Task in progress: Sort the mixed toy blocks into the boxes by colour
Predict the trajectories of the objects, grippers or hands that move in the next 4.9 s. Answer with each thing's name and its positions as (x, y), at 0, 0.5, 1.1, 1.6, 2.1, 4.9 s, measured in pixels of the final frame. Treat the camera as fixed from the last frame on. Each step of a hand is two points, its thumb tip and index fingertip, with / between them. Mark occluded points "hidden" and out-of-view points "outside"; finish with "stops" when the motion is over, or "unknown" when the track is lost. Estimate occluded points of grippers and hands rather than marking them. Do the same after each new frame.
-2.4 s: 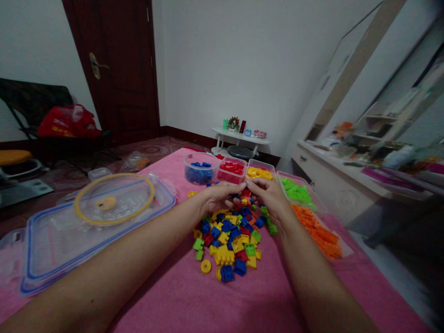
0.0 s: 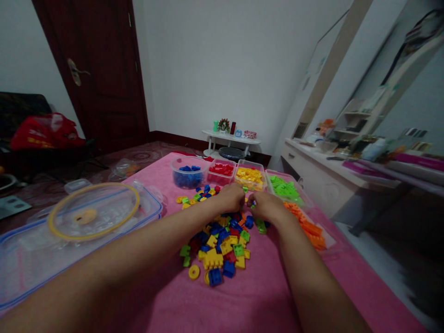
left hand: (241, 207)/(244, 207) (241, 191)/(241, 193) (242, 184)/(239, 186) (240, 183)/(239, 186) (231, 198)/(234, 195) (230, 199)/(230, 200)
right hand: (256, 209)/(248, 206) (241, 195)/(236, 187) (240, 187)/(237, 179) (235, 185)/(234, 180) (255, 196)/(252, 193) (262, 168)/(261, 168)

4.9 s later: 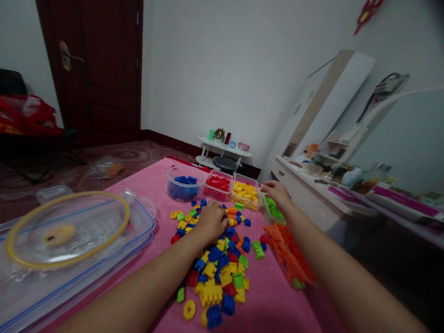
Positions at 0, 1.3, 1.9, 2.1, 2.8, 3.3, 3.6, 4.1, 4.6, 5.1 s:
right hand: (261, 188)/(259, 187) (260, 248)/(255, 238) (267, 220)/(269, 221) (281, 200)/(283, 199) (324, 284)/(320, 280) (310, 290)/(308, 275) (309, 284)/(309, 265) (267, 224)/(261, 215) (245, 226)/(236, 213) (248, 219)/(243, 212)

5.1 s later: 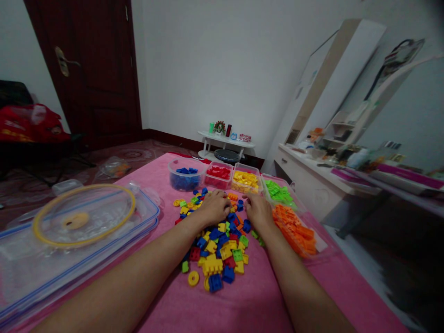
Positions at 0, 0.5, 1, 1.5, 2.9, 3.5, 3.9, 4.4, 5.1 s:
small orange block: (233, 197) (233, 197) (233, 197) (233, 197) (233, 197) (232, 195) (252, 184) hidden hidden
left hand: (230, 208)/(231, 209) (230, 206)/(231, 209) (212, 175)/(217, 178) (206, 176)/(210, 174) (206, 176)/(210, 174) (204, 176)/(207, 175) (205, 176)/(208, 175) (208, 176)/(213, 178) (229, 223)/(234, 221)
right hand: (247, 202)/(243, 197) (233, 211)/(231, 210) (238, 212)/(230, 207) (253, 219)/(247, 216) (257, 177)/(253, 176) (235, 198)/(231, 191) (256, 190)/(254, 181) (281, 204)/(279, 197) (244, 205)/(245, 205)

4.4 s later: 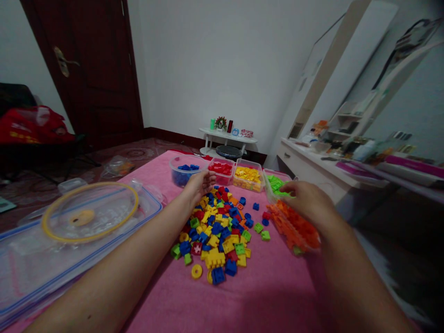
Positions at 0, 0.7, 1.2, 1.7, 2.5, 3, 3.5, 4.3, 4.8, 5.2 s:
small blue block: hidden hidden hidden (245, 209) (238, 191) (234, 189) hidden hidden hidden hidden
left hand: (210, 172)/(214, 173) (230, 217)/(236, 216) (235, 210)/(235, 210) (235, 190)/(236, 192) (239, 188)/(234, 184) (232, 179)/(238, 190) unknown
right hand: (283, 198)/(281, 192) (246, 200)/(246, 200) (249, 232)/(245, 229) (249, 213)/(245, 211) (238, 197)/(239, 201) (239, 194)/(238, 189) (244, 188)/(242, 182) (167, 291)/(165, 245) (213, 231)/(209, 221) (246, 204)/(238, 194)

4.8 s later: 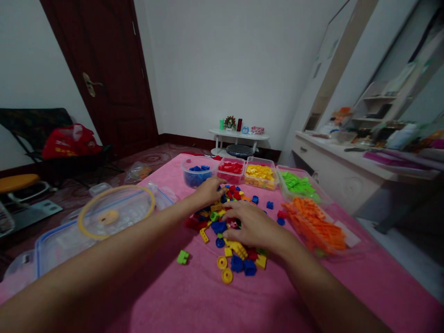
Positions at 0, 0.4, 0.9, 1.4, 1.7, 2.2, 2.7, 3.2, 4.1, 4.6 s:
bunch of blue blocks: hidden hidden hidden (253, 189) (250, 190) (243, 193) (236, 195) (239, 200) hidden hidden
left hand: (226, 190)/(227, 184) (228, 191)/(228, 192) (223, 196)/(226, 190) (239, 178)/(243, 186) (244, 188)/(243, 194) (247, 200)/(247, 201) (247, 201)/(248, 202) (249, 187)/(252, 195) (230, 181)/(235, 179) (233, 197)/(239, 199)
right hand: (225, 230)/(220, 220) (259, 203)/(250, 193) (258, 207)/(253, 203) (249, 192)/(245, 182) (260, 191)/(255, 185) (274, 208)/(267, 205) (278, 215)/(274, 214) (251, 190)/(245, 181) (278, 207)/(270, 200) unknown

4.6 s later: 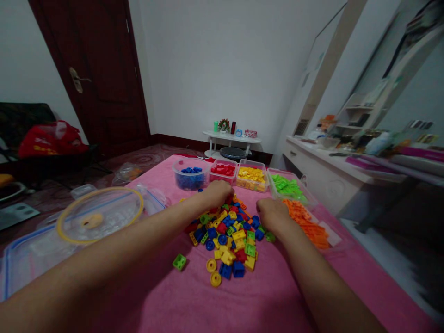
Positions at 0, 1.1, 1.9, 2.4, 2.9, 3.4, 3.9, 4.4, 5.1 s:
bunch of red blocks: hidden hidden (241, 197) (231, 197) hidden hidden hidden hidden hidden
left hand: (224, 199)/(230, 201) (224, 195)/(226, 195) (230, 191)/(228, 192) (235, 191)/(238, 193) (234, 150)/(231, 153) (229, 197)/(231, 196) (214, 204)/(218, 202) (216, 201)/(220, 201) (211, 216)/(214, 215)

